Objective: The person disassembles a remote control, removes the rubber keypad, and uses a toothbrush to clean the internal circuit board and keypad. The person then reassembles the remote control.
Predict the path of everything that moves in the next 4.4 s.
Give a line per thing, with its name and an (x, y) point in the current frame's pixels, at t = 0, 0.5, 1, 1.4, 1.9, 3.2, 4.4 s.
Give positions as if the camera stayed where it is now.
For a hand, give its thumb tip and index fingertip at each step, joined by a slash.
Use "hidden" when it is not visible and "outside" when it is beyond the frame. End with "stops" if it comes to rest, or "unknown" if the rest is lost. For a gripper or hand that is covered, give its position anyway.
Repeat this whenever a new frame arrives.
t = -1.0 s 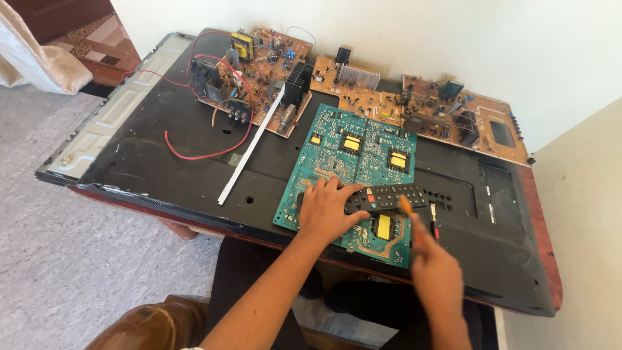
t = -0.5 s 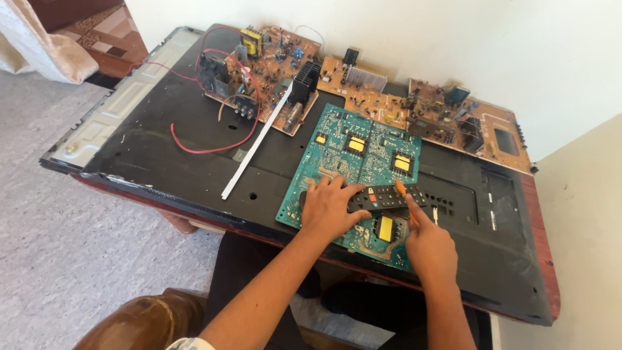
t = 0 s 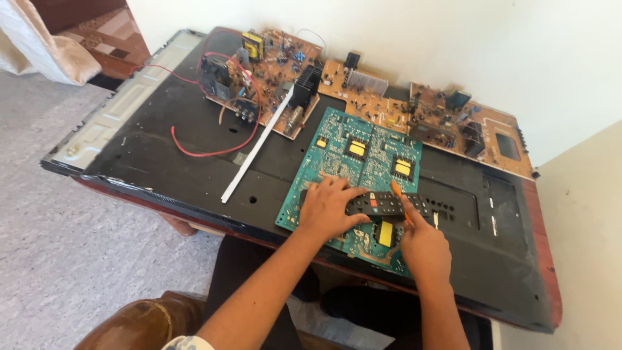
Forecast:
orange toothbrush: (401, 199) (402, 209) (389, 218) (384, 209) (372, 207) (384, 211) (391, 227)
right hand: (405, 224)/(405, 197) (408, 239)/(408, 210) (396, 252)/(395, 221) (391, 245)/(389, 210) (382, 236)/(376, 209) (397, 245)/(392, 213) (397, 259)/(398, 231)

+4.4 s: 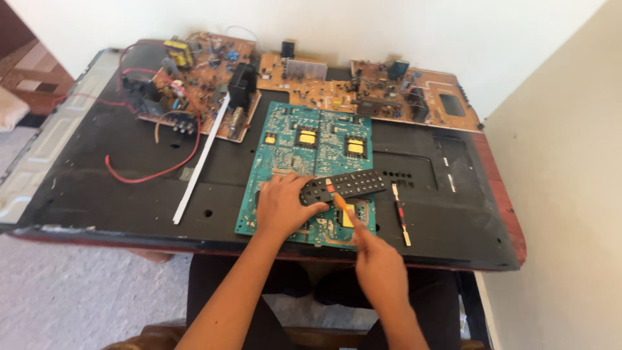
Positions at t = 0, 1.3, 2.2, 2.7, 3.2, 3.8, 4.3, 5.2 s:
orange toothbrush: (345, 208) (372, 202) (349, 198) (362, 182) (373, 182) (371, 179) (341, 188) (338, 175)
right hand: (356, 238)/(352, 210) (384, 233)/(378, 201) (362, 229)/(353, 194) (372, 213)/(368, 182) (381, 208)/(374, 178) (380, 206)/(375, 177) (355, 217)/(346, 189) (353, 198)/(345, 181)

